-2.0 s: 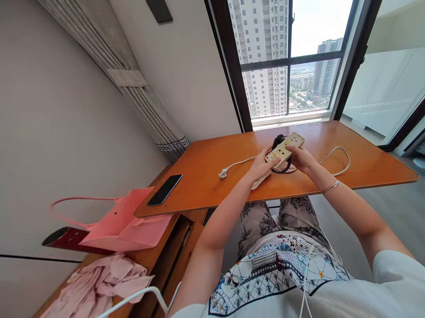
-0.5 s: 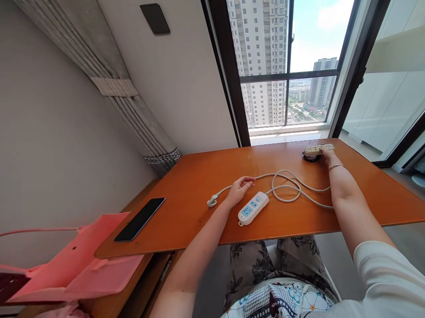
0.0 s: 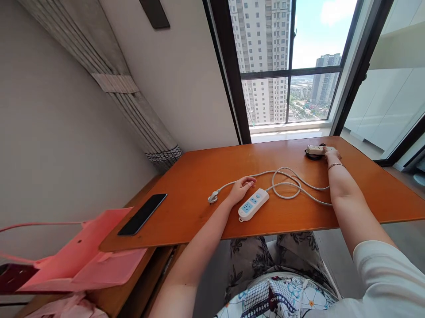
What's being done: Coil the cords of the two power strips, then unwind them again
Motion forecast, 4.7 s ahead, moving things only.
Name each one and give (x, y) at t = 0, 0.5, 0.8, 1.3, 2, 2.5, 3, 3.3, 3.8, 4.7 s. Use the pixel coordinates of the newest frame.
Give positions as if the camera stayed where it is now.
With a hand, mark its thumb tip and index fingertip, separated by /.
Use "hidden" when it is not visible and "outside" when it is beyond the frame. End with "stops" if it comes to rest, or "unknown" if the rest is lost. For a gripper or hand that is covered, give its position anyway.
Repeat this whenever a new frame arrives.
white power strip with blue sockets and white cord: (253, 205) (253, 205) (255, 204) (249, 209) (257, 216) (262, 208) (270, 235) (271, 245) (271, 242) (276, 268)
left hand: (255, 182)/(255, 181) (255, 180)/(256, 182) (265, 188)/(264, 185) (277, 184)/(279, 181) (236, 161)/(248, 168) (258, 182)/(259, 187) (276, 194)/(278, 199) (279, 205)/(279, 202) (272, 195)/(276, 199) (266, 199)/(269, 203)

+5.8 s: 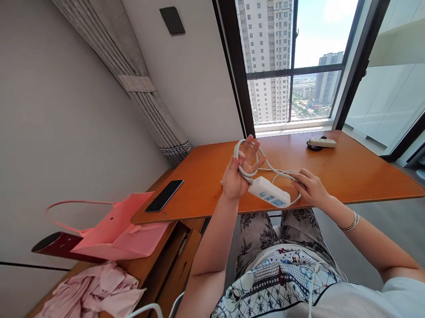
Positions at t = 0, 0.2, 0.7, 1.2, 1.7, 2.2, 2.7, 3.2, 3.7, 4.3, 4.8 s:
white power strip with blue sockets and white cord: (270, 193) (270, 192) (277, 208) (281, 222) (280, 219) (280, 223) (276, 225) (268, 189) (266, 192) (278, 224) (276, 232)
left hand: (236, 150)/(250, 159) (250, 158)/(258, 162) (269, 168)/(278, 171) (262, 159)/(264, 176) (257, 156)/(263, 175) (259, 157)/(261, 178) (243, 155)/(253, 177) (222, 148)/(242, 159) (248, 157)/(253, 167) (264, 163)/(266, 181) (260, 165)/(264, 183)
right hand: (293, 182)/(285, 175) (291, 191)/(282, 184) (277, 185)/(271, 179) (278, 162)/(273, 160) (280, 172)/(272, 164) (285, 160)/(278, 172) (283, 170)/(283, 183) (289, 195)/(280, 184) (288, 200)/(282, 195) (274, 158)/(274, 160) (275, 159)/(273, 163)

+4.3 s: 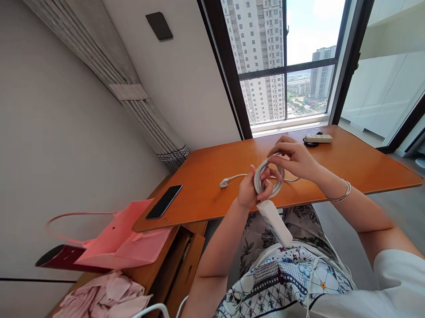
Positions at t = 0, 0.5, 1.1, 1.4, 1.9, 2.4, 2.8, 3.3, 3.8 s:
white power strip with blue sockets and white cord: (275, 223) (273, 230) (275, 228) (275, 231) (272, 223) (263, 199) (262, 197) (273, 220) (272, 233)
left hand: (257, 163)/(261, 181) (253, 166)/(259, 183) (249, 159)/(254, 180) (250, 159)/(257, 182) (231, 156)/(243, 176) (200, 152)/(222, 167) (239, 167)/(245, 172) (264, 174)/(275, 181) (268, 184)/(271, 192)
right hand: (267, 157)/(268, 159) (268, 158)/(267, 163) (275, 160)/(272, 164) (281, 147)/(275, 156) (275, 168)/(268, 157) (296, 169)/(290, 162) (280, 191)/(279, 190) (266, 186)/(264, 172) (270, 183)/(265, 176)

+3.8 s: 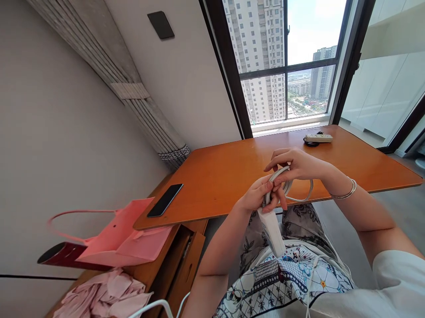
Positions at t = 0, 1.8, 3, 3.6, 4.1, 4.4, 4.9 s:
white power strip with blue sockets and white cord: (272, 231) (272, 211) (272, 231) (280, 201) (287, 183) (283, 175) (284, 175)
left hand: (269, 182)/(272, 190) (265, 174)/(265, 166) (269, 185)/(270, 190) (237, 155)/(243, 169) (253, 160)/(252, 175) (258, 163)/(256, 176) (265, 167)/(264, 178)
right hand: (271, 182)/(266, 174) (269, 192)/(269, 194) (280, 173)/(270, 171) (272, 221)/(274, 187) (293, 189)/(286, 176) (292, 165)/(278, 163) (286, 165)/(286, 166)

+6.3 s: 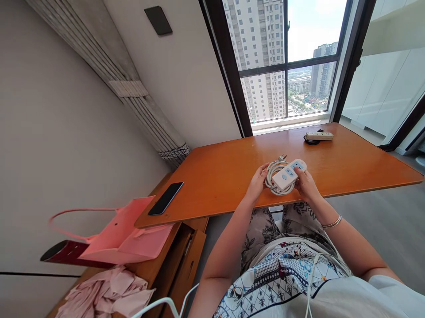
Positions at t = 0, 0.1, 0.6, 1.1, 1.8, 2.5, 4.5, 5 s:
white power strip with blue sockets and white cord: (289, 174) (289, 174) (288, 179) (286, 181) (285, 185) (284, 186) (331, 148) (332, 148)
left hand: (270, 168)/(270, 165) (271, 170)/(270, 166) (277, 182)/(271, 173) (272, 179)/(270, 170) (279, 171)/(279, 169) (274, 166)/(275, 169) (269, 173)/(267, 173) (273, 177)/(270, 176)
right hand: (292, 167)/(290, 169) (293, 167)/(290, 169) (291, 170)/(290, 170) (288, 172)/(288, 173) (288, 177)/(284, 175) (287, 178)/(285, 169) (336, 142)/(338, 143) (337, 140)/(349, 144)

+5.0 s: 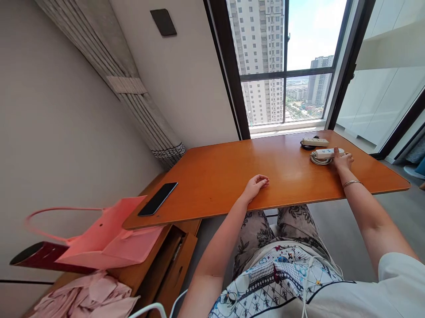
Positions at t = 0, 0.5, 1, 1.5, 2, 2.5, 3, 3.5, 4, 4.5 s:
right hand: (332, 146)/(343, 151) (313, 162)/(320, 157) (289, 188)/(289, 180) stops

